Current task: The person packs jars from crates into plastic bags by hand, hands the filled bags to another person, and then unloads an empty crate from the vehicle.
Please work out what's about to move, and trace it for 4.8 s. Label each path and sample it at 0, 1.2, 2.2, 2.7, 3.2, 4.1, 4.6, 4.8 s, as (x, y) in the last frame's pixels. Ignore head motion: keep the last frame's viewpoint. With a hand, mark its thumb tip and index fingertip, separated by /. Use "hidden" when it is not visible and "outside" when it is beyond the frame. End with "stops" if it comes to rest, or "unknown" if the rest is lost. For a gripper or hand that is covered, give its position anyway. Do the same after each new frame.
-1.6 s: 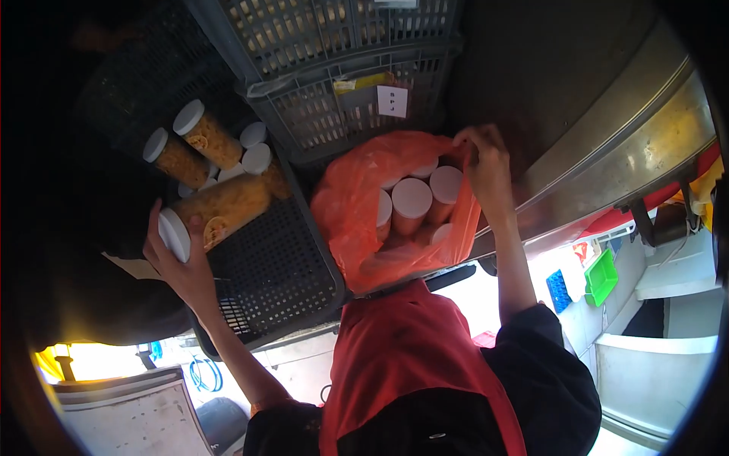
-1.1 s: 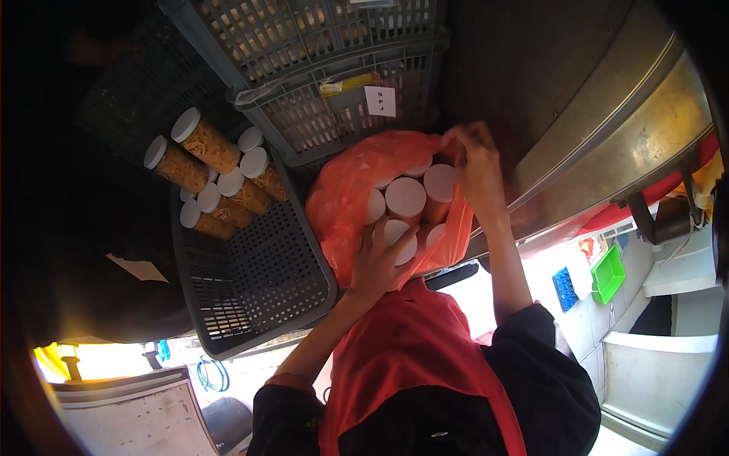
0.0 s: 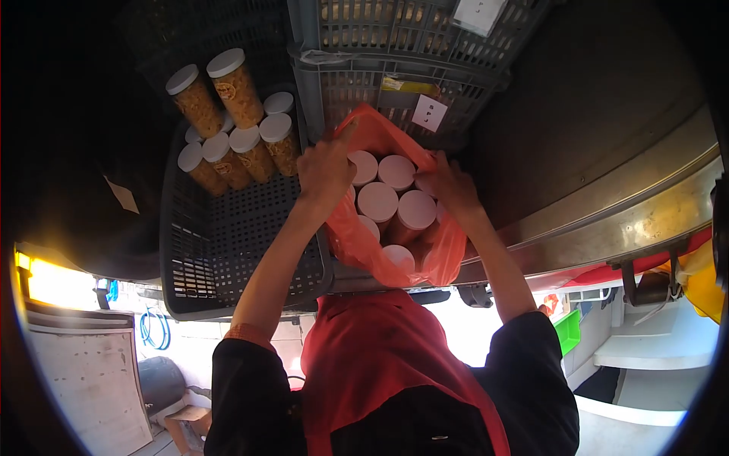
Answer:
orange plastic bag: (393, 203) (384, 207) (380, 210) (398, 220) (409, 245) (436, 318) (393, 365) (355, 425)
white-lidded snack jar: (398, 258) (398, 258) (398, 258) (398, 258) (388, 277) (440, 358) (402, 401) hidden
left hand: (340, 161)/(353, 117) (322, 167)/(338, 131) (316, 171)/(328, 135) (327, 181)/(341, 155) (338, 234)/(372, 181) (404, 364)/(410, 306) (383, 431)/(361, 408) (411, 427)/(372, 420)
right hand: (429, 179)/(430, 175) (404, 193)/(386, 186) (407, 233)/(382, 235) (508, 219)/(497, 195) (524, 265)/(531, 247) (555, 301)/(566, 286) (449, 388)/(435, 382) (394, 422)/(378, 411)

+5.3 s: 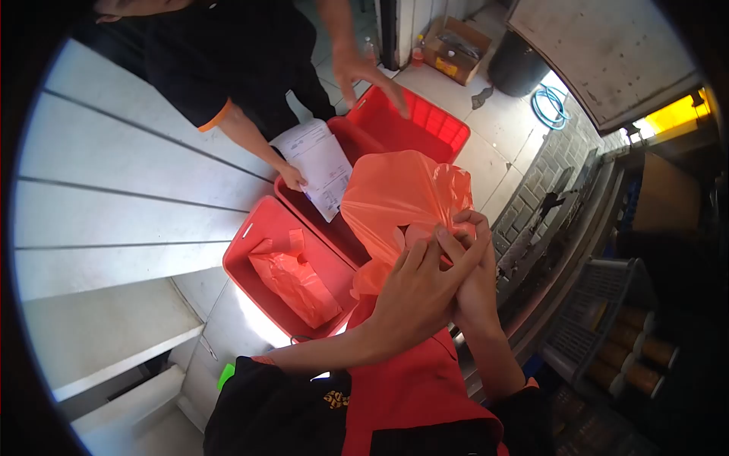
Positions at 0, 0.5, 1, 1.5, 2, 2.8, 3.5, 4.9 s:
orange plastic bag: (404, 207) (350, 189) (369, 142) outside stops
orange plastic bag: (293, 279) (293, 279) (290, 277) (284, 263) (311, 285) (513, 347) (573, 309) (585, 299)
left hand: (443, 290)/(481, 237) (373, 204)/(364, 164) (306, 260)/(293, 257) (275, 267)/(275, 259) (293, 282)/(291, 271) (557, 319)/(561, 289) (593, 287)/(593, 283) (588, 260)/(587, 258)
right hand: (444, 228)/(452, 217) (357, 158)/(370, 146) (353, 137)/(371, 114) (342, 284)/(333, 274) (342, 295)/(336, 271) (537, 325)/(535, 326) (577, 294)/(570, 290) (595, 303)/(595, 299)

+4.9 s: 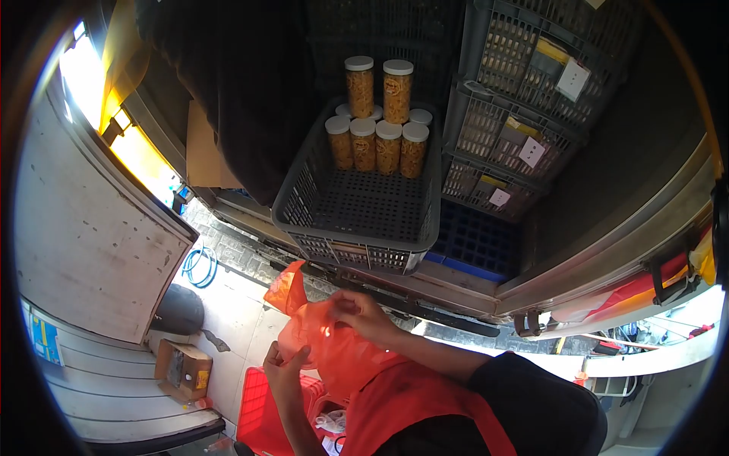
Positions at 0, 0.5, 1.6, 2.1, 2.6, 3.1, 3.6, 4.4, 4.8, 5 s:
orange plastic bag: (330, 336) (369, 311) (374, 170) (339, 178) (349, 160) (343, 178) (339, 189) (338, 183) (331, 190) (329, 188)
white-lidded snack jar: (396, 91) (396, 91) (396, 91) (396, 91) (384, 80) (347, 126) (303, 185) stops
white-lidded snack jar: (360, 87) (360, 87) (360, 87) (360, 87) (360, 87) (360, 87) (357, 84) (328, 143) (314, 176) (314, 176)
left hand: (294, 345)/(292, 352) (346, 335)/(338, 328) (292, 168)/(284, 143) (285, 186)/(279, 143) (309, 173)/(305, 138) (316, 179)/(310, 149) (303, 194)/(292, 165) (320, 211)/(312, 177) (310, 201)/(292, 169) (310, 196)/(291, 166)
right hand: (330, 308)/(327, 305) (362, 272)/(368, 260) (494, 115)/(480, 80) (357, 183)/(352, 182) (373, 92)/(375, 82) (343, 124)/(354, 87) (330, 83)/(345, 65) (325, 207)/(322, 200) (327, 134)/(338, 113) (325, 132)/(337, 108)

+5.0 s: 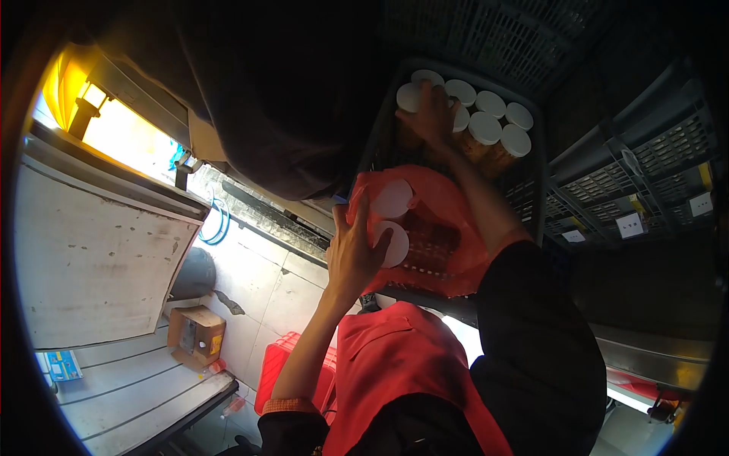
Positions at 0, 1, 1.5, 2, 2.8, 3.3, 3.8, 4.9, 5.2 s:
white-lidded snack jar: (410, 112) (439, 207) stops
white-lidded snack jar: (456, 123) (450, 129) (475, 103) (451, 245) (457, 258) stops
white-lidded snack jar: (478, 138) (478, 138) (478, 138) (478, 138) (471, 135) (516, 241) (511, 232) (505, 233) (491, 246)
left hand: (388, 233)/(362, 184) (392, 253)/(374, 192) (378, 243)/(377, 199) (401, 260)/(410, 238) (427, 265)/(437, 245) (446, 222)/(453, 200) (447, 218)/(471, 189) (450, 216)/(472, 181) (451, 219)/(473, 183)
right hand: (398, 110)/(421, 79) (448, 130)/(466, 112) (468, 114)/(500, 71) (433, 267)/(445, 212) (463, 132)/(488, 108) (538, 247)/(577, 220) (524, 235)/(564, 220) (510, 246)/(551, 240) (482, 255)/(519, 239)

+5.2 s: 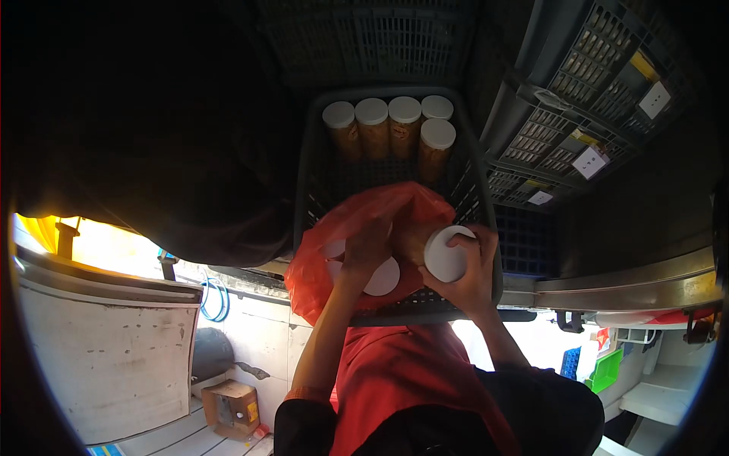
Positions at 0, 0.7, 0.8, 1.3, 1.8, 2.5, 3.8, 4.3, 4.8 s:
orange plastic bag: (364, 251) (373, 245) (374, 248) (384, 249) (384, 251) (379, 252) (382, 258) (379, 260) (375, 259)
white-lidded snack jar: (435, 249) (410, 237) (416, 238) (413, 226) stops
white-lidded snack jar: (435, 149) (435, 149) (435, 149) (435, 149) (434, 149) (416, 257) (420, 285) stops
white-lidded snack jar: (436, 109) (436, 109) (436, 109) (436, 109) (436, 109) (436, 109) (452, 165) (471, 227) (457, 244)
left hand: (395, 235)/(402, 194) (417, 251)/(422, 205) (421, 250)/(427, 205) (422, 237)/(427, 194) (437, 268)/(433, 239) (416, 298)/(419, 296) (438, 270)/(445, 251) (423, 294)/(436, 265) (428, 273)/(417, 258)
right hand: (427, 261)/(455, 233) (408, 238)/(399, 218) (413, 242)/(401, 223) (458, 243)/(470, 233) (416, 137)/(441, 110) (413, 280)/(410, 238) (480, 175)/(512, 126) (503, 226)/(519, 186) (458, 264)/(466, 214)

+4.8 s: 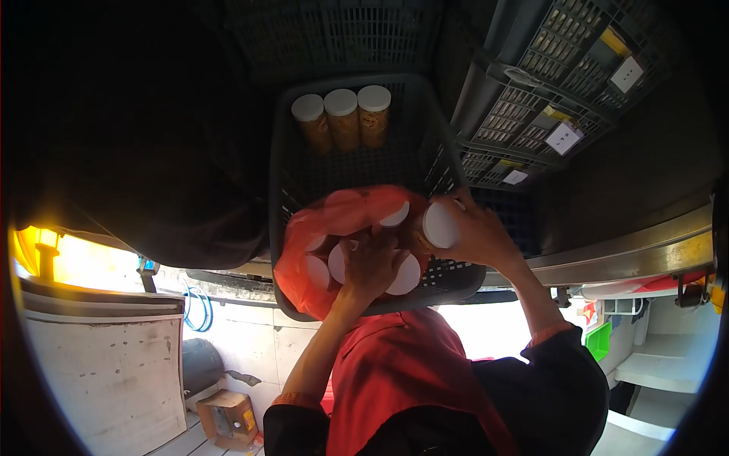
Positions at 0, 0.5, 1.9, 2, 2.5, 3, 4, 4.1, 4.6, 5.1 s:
orange plastic bag: (353, 249) (357, 238) (388, 235) (393, 236) (390, 237) (393, 229) (398, 224) (396, 226) (379, 236) (386, 229)
white-lidded snack jar: (436, 226) (432, 227) (383, 226) stops
white-lidded snack jar: (374, 115) (374, 115) (382, 111) (382, 113) (415, 123) (438, 226) (429, 225) stops
white-lidded snack jar: (344, 119) (344, 119) (344, 119) (344, 119) (344, 119) (344, 119) (347, 119) (350, 120) (354, 102) (390, 191)
left hand: (408, 259)/(396, 244) (425, 253)/(422, 215) (385, 112)/(374, 83) (387, 110)/(377, 81) (396, 121)/(373, 76) (446, 245)/(442, 205) (352, 115)/(335, 88) (354, 124)/(337, 92) (372, 111)/(320, 78) (408, 210)/(354, 167)
right hand: (439, 245)/(442, 195) (425, 240)/(451, 195) (439, 244)/(446, 228) (440, 243)/(446, 230) (466, 206)/(468, 201) (471, 201)/(473, 178) (456, 217)/(451, 208) (453, 218)/(443, 212) (452, 208)/(440, 192) (434, 184)/(422, 150)

